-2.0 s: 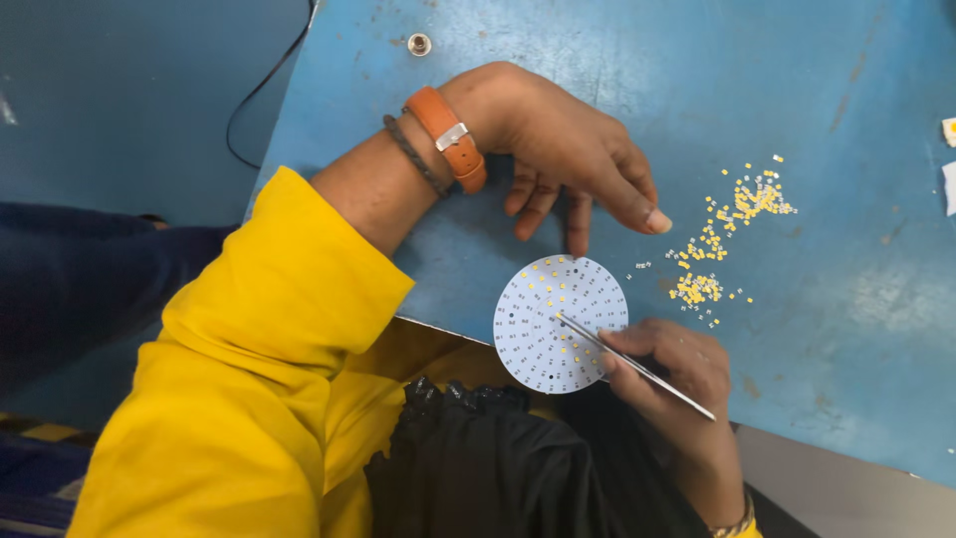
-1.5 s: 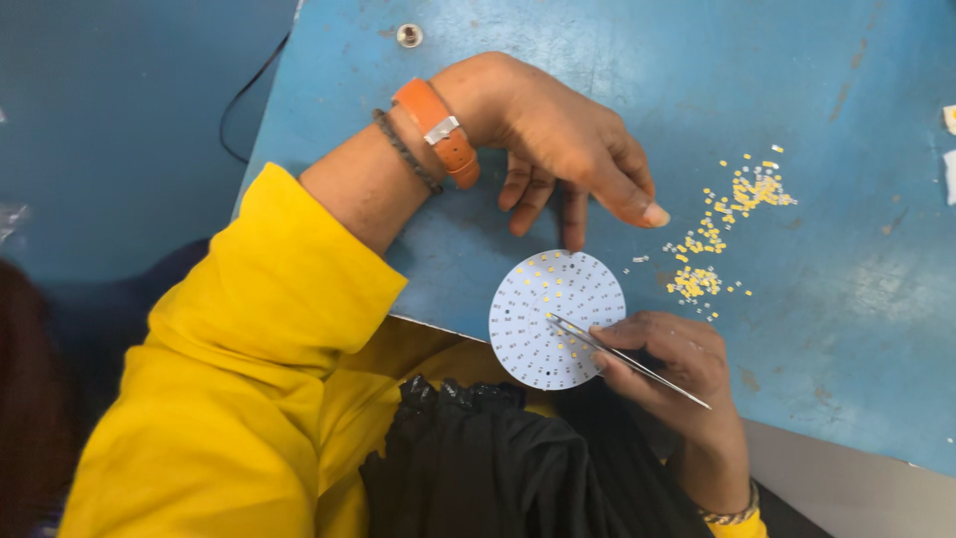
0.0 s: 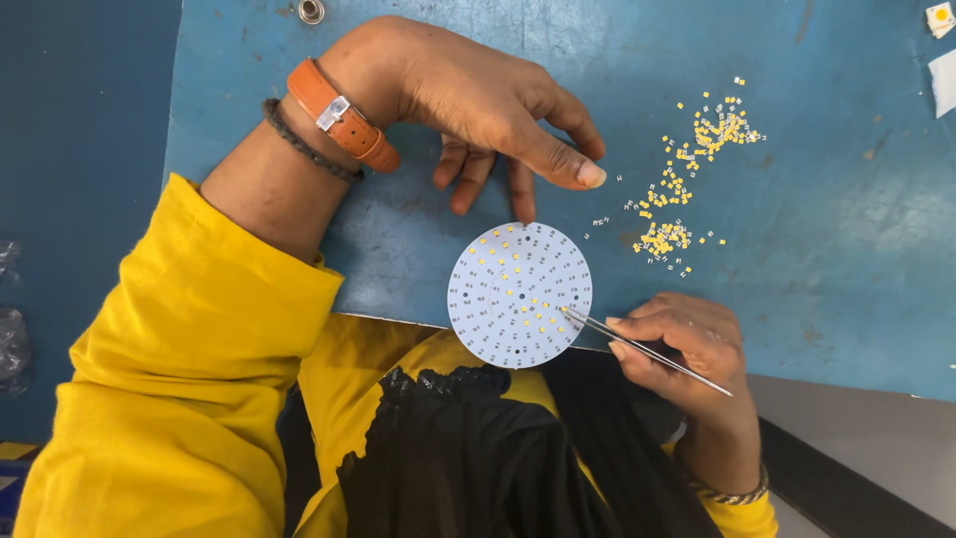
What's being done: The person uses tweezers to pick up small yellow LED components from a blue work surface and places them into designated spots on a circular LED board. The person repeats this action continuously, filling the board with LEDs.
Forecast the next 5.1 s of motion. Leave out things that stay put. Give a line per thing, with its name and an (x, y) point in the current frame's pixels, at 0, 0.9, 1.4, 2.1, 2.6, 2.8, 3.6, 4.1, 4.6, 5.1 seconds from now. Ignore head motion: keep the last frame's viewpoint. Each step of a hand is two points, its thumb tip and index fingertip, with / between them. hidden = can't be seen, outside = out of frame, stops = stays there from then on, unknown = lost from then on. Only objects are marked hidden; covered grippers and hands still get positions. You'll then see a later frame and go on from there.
metal tweezers: (647, 351) (732, 342) (737, 340) (658, 381) (754, 305) (677, 348) (656, 356) (648, 397) (634, 406) (656, 355)
left hand: (592, 186)/(581, 153) (570, 198)/(576, 151) (569, 203)/(574, 157) (576, 192)/(578, 148) (568, 197)/(576, 160) stops
right hand: (608, 347)/(621, 325) (701, 318)/(718, 309) (706, 327)/(723, 311) (616, 370)/(631, 354) (733, 276)/(758, 267) (649, 336)/(667, 316) (626, 340)/(646, 331) (609, 387)/(629, 374) (597, 381)/(620, 380) (624, 333)/(643, 322)

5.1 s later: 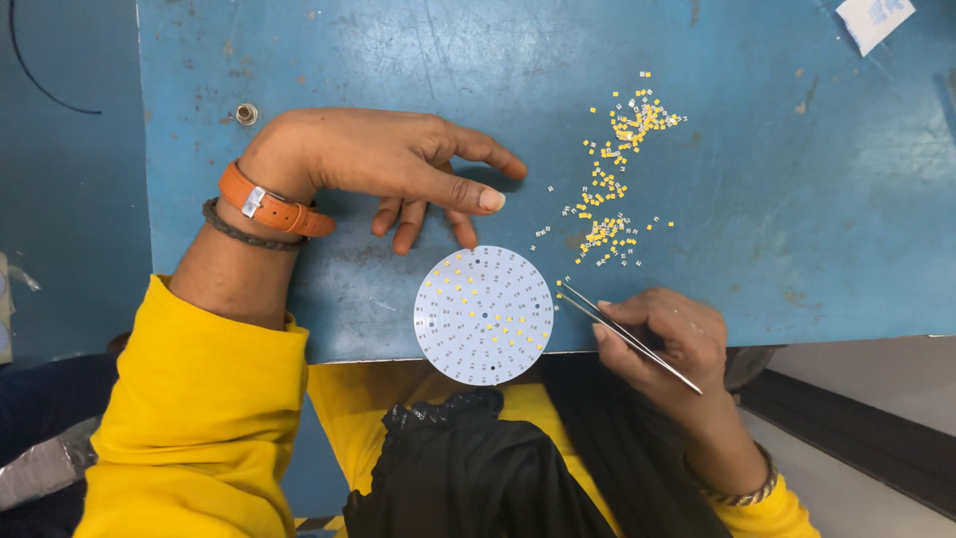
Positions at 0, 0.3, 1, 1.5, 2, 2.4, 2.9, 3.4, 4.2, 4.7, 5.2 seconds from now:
metal tweezers: (630, 339) (626, 339) (545, 327) (537, 330) (654, 341) (642, 314) (642, 319) (633, 322) (546, 319) (535, 320) (667, 321)
left hand: (498, 210)/(520, 169) (496, 212)/(518, 168) (510, 202)/(524, 172) (508, 205)/(522, 172) (496, 219)/(515, 174) (494, 220)/(515, 179) (496, 219)/(517, 179) (497, 220)/(516, 177) (515, 200)/(529, 166) (521, 196)/(531, 166) (511, 212)/(514, 171)
right hand: (597, 325)/(612, 310) (593, 324)/(609, 307) (513, 323)/(519, 304) (509, 327)/(511, 310) (624, 327)/(631, 309) (614, 294)/(627, 284) (610, 300)/(624, 285) (602, 307)/(617, 292) (518, 318)/(516, 299) (506, 321)/(503, 296) (631, 306)/(641, 296)

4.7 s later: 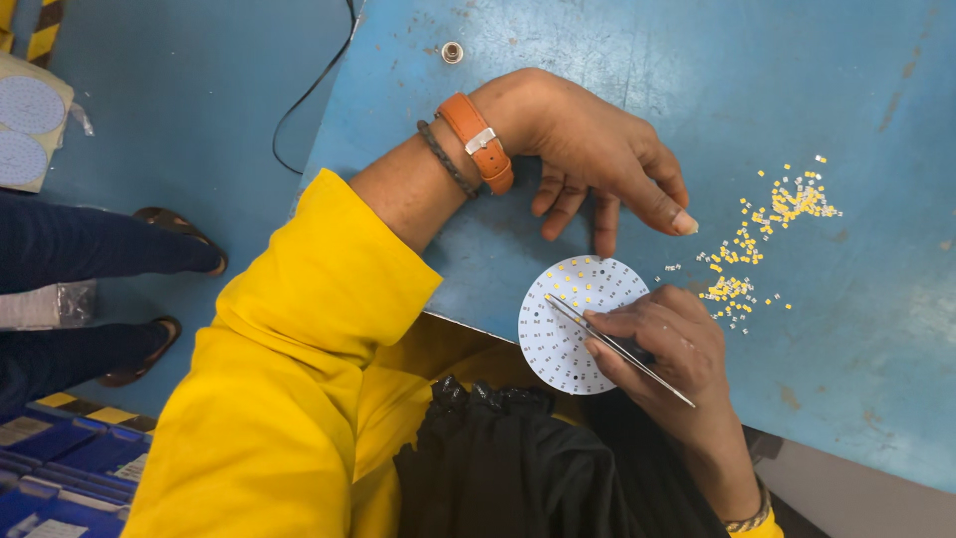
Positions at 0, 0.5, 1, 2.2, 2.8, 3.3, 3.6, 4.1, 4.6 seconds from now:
metal tweezers: (621, 351) (740, 401) (716, 407) (653, 464) (634, 458) (706, 400) (703, 399) (704, 399) (653, 470)
left hand: (683, 232)/(669, 205) (664, 244)/(651, 203) (650, 241)/(645, 201) (661, 242)/(653, 201) (656, 241)/(654, 203) (655, 249)/(650, 205) (651, 249)/(648, 203) (655, 251)/(651, 204) (649, 237)/(650, 199)
right hand: (589, 341)/(599, 317) (707, 372)/(721, 367) (680, 391)/(699, 372) (625, 430)/(642, 429) (610, 426)/(628, 423) (683, 373)/(704, 364) (677, 371)/(700, 361) (677, 371)/(702, 361) (622, 443)/(645, 441)

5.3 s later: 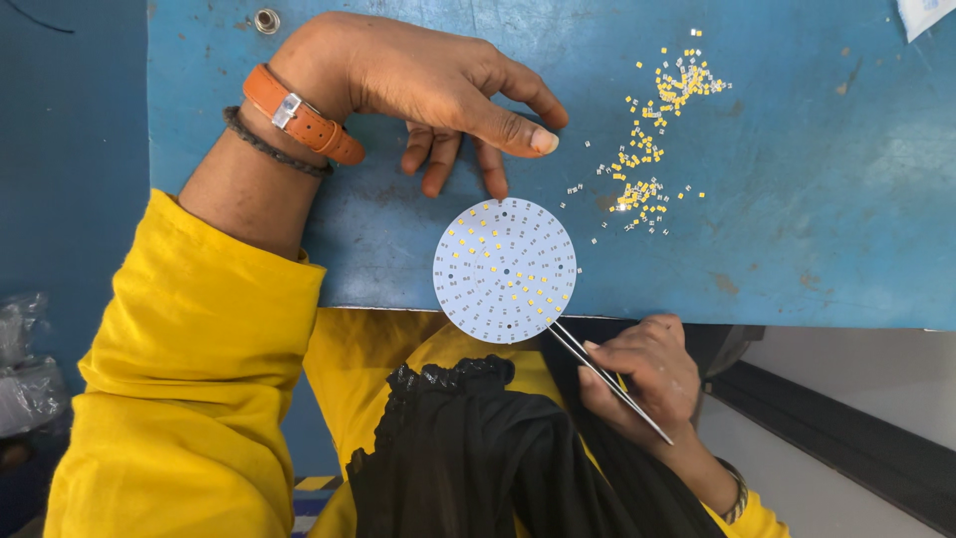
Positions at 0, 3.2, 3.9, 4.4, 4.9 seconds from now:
metal tweezers: (611, 383) (647, 348) (681, 353) (667, 351) (638, 185)
round white LED board: (505, 271) (505, 271) (502, 234) (467, 180) (467, 180)
pile of small yellow LEDs: (653, 134) (653, 134) (653, 134) (653, 134) (671, 98)
right hand: (582, 361)/(600, 354) (626, 338)/(630, 319) (660, 339)/(667, 319) (635, 366)/(621, 321) (602, 221)/(600, 157)

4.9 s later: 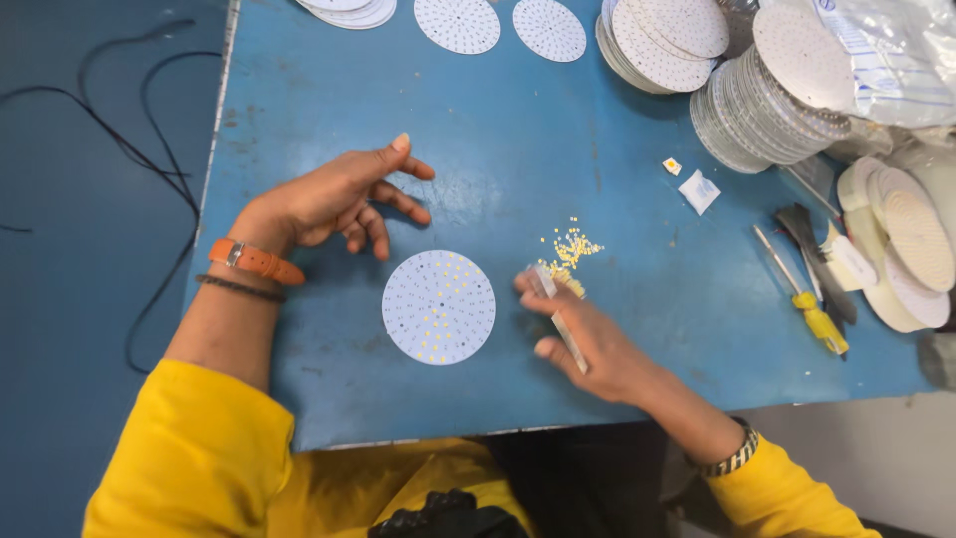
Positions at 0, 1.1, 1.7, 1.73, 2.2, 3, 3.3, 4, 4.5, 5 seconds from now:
metal tweezers: (559, 320) (622, 185) (606, 229) (627, 234) (557, 277) (740, 242) (658, 293) (614, 393) (616, 377) (611, 376)
pile of small yellow LEDs: (568, 260) (578, 235) (575, 272) (574, 278) (594, 279) (638, 248) (598, 272) (560, 292) stops
left hand: (422, 121)/(445, 168) (445, 160)/(455, 200) (467, 178)/(469, 222) (468, 181)/(469, 224) (459, 207)/(470, 247) (478, 223)/(483, 246) (476, 233)/(475, 242) (471, 237)/(469, 238) (467, 241)/(471, 245) (466, 245)/(470, 245)
right hand: (539, 350)/(528, 302) (622, 156)/(623, 136) (614, 216)/(579, 214) (629, 223)/(594, 217) (531, 275)/(535, 240) (724, 208)/(704, 200) (648, 263)/(622, 253) (588, 390)/(582, 362) (586, 372)/(592, 357) (584, 373)/(590, 356)

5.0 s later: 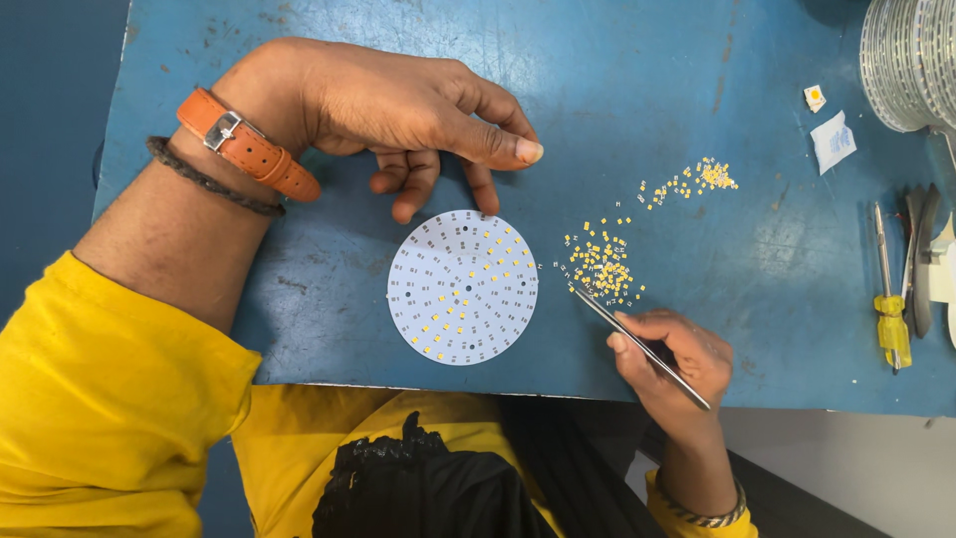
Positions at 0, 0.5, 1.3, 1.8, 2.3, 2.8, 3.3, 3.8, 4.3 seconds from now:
metal tweezers: (642, 348) (634, 351) (580, 332) (566, 340) (634, 325) (633, 320) (611, 345) (608, 345) (570, 361)
left hand: (521, 158)/(517, 151) (521, 159)/(517, 151) (539, 158)/(518, 155) (536, 159)/(518, 156) (511, 168)/(510, 154) (516, 169)/(512, 155) (523, 168)/(515, 156) (515, 164)/(509, 152) (533, 180)/(518, 167)
right hand: (611, 337)/(623, 319) (606, 339)/(620, 322) (547, 336)/(554, 312) (537, 337)/(549, 315) (611, 309)/(615, 296) (604, 301)/(609, 289) (587, 327)/(600, 310) (581, 331)/(594, 313) (538, 354)/(550, 334)

